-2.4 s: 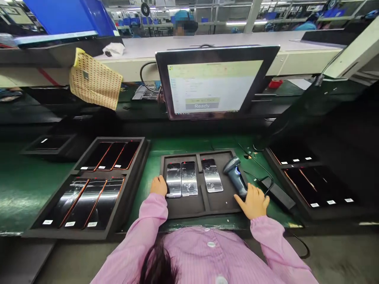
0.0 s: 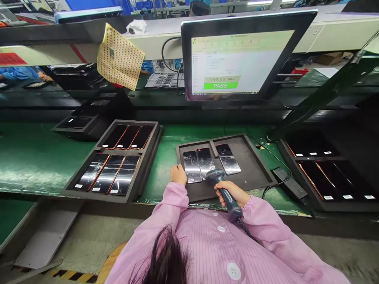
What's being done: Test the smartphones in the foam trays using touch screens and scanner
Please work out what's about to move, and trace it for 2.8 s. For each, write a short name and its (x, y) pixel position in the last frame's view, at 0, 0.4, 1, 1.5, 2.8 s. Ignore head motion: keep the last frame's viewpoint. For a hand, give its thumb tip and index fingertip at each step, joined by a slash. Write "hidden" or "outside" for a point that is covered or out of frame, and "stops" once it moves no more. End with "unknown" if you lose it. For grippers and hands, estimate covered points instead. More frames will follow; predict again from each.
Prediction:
dark handheld barcode scanner: (224, 192) (225, 190) (217, 188) (208, 193) (242, 158)
black foam tray with three smartphones: (221, 168) (221, 169) (222, 167) hidden (210, 169)
right hand: (215, 185)/(216, 188) (216, 183)/(217, 186) (209, 181)/(208, 184) (201, 186)/(201, 189) (237, 165)/(240, 161)

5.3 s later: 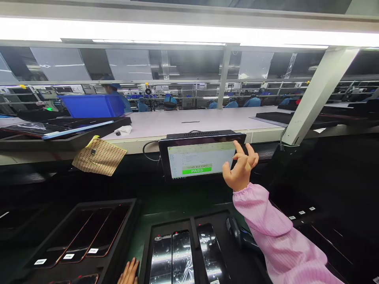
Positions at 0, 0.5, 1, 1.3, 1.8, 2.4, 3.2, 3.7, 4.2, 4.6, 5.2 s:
right hand: (228, 164)/(233, 163) (201, 190)/(199, 192) (185, 189)/(181, 192) (183, 186)/(178, 187) (183, 185)/(177, 185) (194, 201)/(191, 204) (192, 204)/(185, 198) (188, 204)/(178, 195) (204, 182)/(208, 182) (205, 186)/(208, 186) (191, 198)/(185, 189)

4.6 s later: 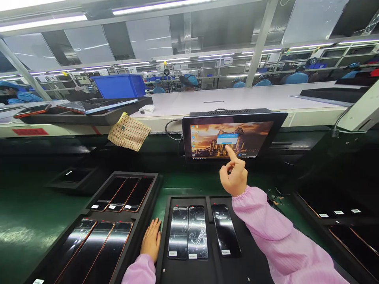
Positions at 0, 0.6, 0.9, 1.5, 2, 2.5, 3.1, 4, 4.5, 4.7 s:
right hand: (224, 168)/(228, 168) (209, 177)/(204, 168) (207, 176)/(200, 166) (209, 176)/(207, 171) (208, 173)/(205, 170) (208, 172)/(208, 170) (213, 171)/(214, 171) (220, 166)/(224, 167) (208, 172)/(207, 167) (210, 172)/(208, 168)

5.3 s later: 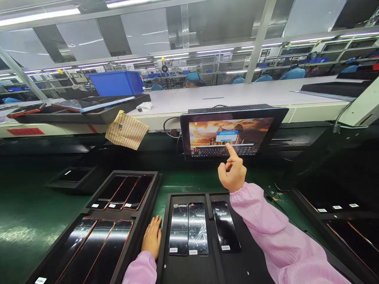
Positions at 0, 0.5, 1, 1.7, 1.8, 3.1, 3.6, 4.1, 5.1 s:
dark handheld barcode scanner: hidden (246, 209) (246, 209) (261, 217) (265, 215) (271, 213) hidden hidden hidden
right hand: (223, 164)/(227, 165) (249, 192)/(250, 186) (266, 256)/(275, 245) (261, 219)/(263, 211) (262, 217)/(267, 211) (268, 217)/(269, 211) (236, 212)/(227, 207) (273, 176)/(269, 169) (256, 164)/(256, 162)

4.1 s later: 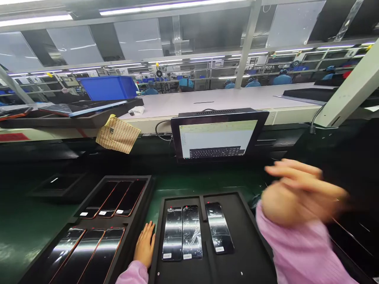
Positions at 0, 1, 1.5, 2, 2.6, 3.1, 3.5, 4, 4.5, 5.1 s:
right hand: (258, 174)/(253, 168) (245, 164)/(244, 163) (241, 213)/(226, 221) (222, 199)/(218, 197) (225, 204)/(225, 196) (196, 161)/(190, 154) (197, 160)/(195, 159) (218, 168)/(209, 175) (217, 170)/(210, 168) (213, 163)/(209, 160)

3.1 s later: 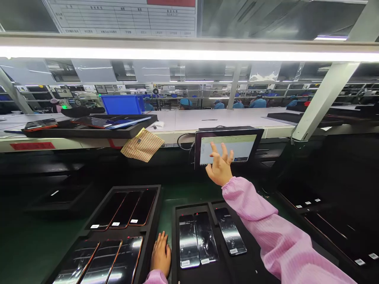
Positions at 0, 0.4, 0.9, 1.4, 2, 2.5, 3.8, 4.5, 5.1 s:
right hand: (212, 166)/(209, 159) (215, 164)/(215, 162) (233, 169)/(226, 175) (230, 172)/(225, 171) (226, 167)/(223, 164) (226, 167)/(224, 165) (222, 170)/(221, 170) (221, 173)/(219, 175) (211, 168)/(210, 170)

